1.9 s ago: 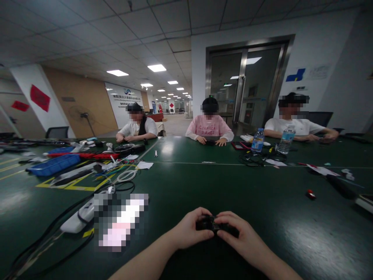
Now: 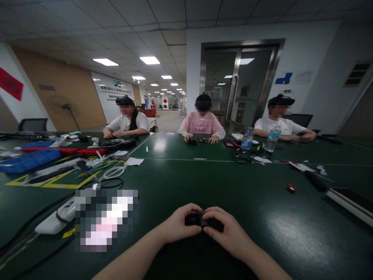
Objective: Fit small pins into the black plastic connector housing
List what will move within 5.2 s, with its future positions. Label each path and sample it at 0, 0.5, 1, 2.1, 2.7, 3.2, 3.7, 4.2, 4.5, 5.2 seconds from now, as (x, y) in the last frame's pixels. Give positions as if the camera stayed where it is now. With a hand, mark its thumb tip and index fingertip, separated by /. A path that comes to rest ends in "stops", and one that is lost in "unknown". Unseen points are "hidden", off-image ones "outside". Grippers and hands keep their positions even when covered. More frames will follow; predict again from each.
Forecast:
black plastic connector housing: (194, 219) (197, 217) (199, 218) (199, 217) (197, 218) (202, 218) stops
small metal pin connector piece: (203, 221) (210, 214) (227, 203) (220, 210) (206, 219) (209, 218) stops
right hand: (208, 229)/(203, 221) (212, 219)/(209, 212) (227, 206)/(225, 200) (221, 213)/(217, 206) (211, 229)/(204, 214) (217, 224)/(211, 205) (218, 226)/(211, 209) stops

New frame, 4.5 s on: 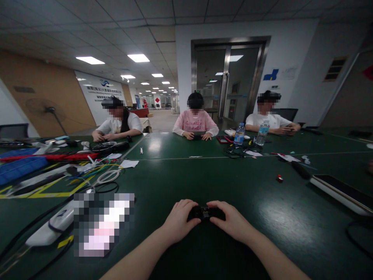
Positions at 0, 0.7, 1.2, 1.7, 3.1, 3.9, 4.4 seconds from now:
right hand: (212, 220)/(207, 205) (212, 220)/(206, 207) (212, 221)/(206, 207) (212, 221)/(207, 207) (211, 220)/(205, 202) (211, 219)/(205, 204) (208, 223)/(202, 214)

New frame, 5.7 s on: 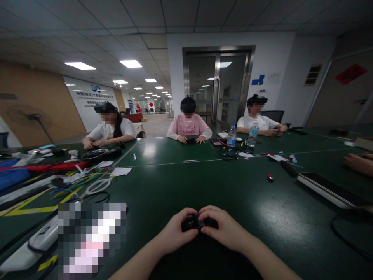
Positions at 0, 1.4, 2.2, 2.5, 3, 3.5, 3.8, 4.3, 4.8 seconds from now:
small metal pin connector piece: (201, 222) (211, 203) (232, 191) (224, 193) (200, 222) (201, 223) (200, 219) stops
right hand: (203, 230)/(198, 224) (211, 207)/(208, 201) (234, 187)/(229, 187) (225, 191)/(221, 189) (202, 225)/(198, 219) (204, 228)/(198, 224) (206, 230)/(197, 215) (205, 223)/(198, 214) (205, 224)/(200, 221)

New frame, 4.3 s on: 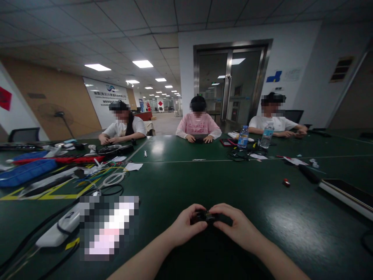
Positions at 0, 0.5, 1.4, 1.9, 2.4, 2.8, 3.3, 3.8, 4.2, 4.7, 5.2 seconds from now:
black plastic connector housing: (201, 217) (201, 218) (204, 218) (204, 219) (205, 219) (205, 217) (207, 212) (208, 214) (208, 208) (207, 212) (207, 214)
small metal pin connector piece: (210, 218) (210, 217) (210, 218) (210, 220) (212, 220) (211, 217) (212, 212) (213, 216) (215, 209) (216, 213) (216, 216)
left hand: (207, 226)/(207, 212) (207, 228)/(207, 211) (206, 230)/(207, 212) (206, 229)/(207, 212) (205, 230)/(205, 213) (206, 225)/(206, 212) (208, 217)/(210, 207) (211, 225)/(211, 209) (214, 220)/(211, 205) (216, 222)/(212, 209) (215, 229)/(215, 209)
right hand: (215, 224)/(208, 214) (215, 224)/(210, 221) (216, 225)/(210, 209) (216, 226)/(210, 211) (220, 226)/(213, 213) (218, 225)/(213, 210) (219, 218)/(213, 205) (220, 220)/(214, 209) (220, 213)/(215, 204) (218, 218)/(212, 212) (219, 222)/(214, 216)

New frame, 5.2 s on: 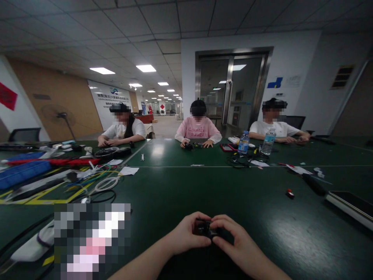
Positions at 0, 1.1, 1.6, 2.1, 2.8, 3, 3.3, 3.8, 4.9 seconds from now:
small metal pin connector piece: (213, 231) (213, 231) (216, 223) (236, 207) (234, 209) (224, 213) (211, 234) (212, 233) (211, 224)
left hand: (211, 247)/(211, 222) (212, 246)/(211, 222) (212, 243)/(210, 222) (211, 242)/(209, 221) (211, 244)/(210, 222) (211, 245)/(211, 222) (211, 243)/(211, 223) (205, 219)/(210, 222) (207, 234)/(208, 218)
right hand: (215, 238)/(210, 231) (216, 237)/(210, 229) (217, 226)/(214, 220) (239, 206)/(234, 201) (237, 208)/(231, 202) (227, 216)/(223, 209) (214, 240)/(208, 232) (215, 239)/(207, 230) (217, 231)/(209, 224)

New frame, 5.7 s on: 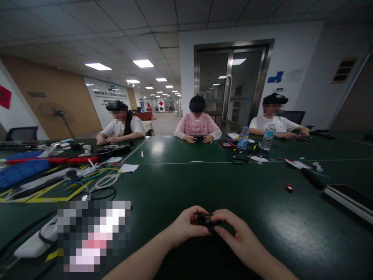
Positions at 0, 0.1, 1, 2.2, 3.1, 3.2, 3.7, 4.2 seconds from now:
small metal pin connector piece: (210, 220) (210, 220) (212, 222) (211, 224) stops
right hand: (216, 227)/(210, 222) (216, 227)/(210, 220) (215, 228)/(208, 218) (215, 228)/(209, 222) (217, 235)/(210, 229) stops

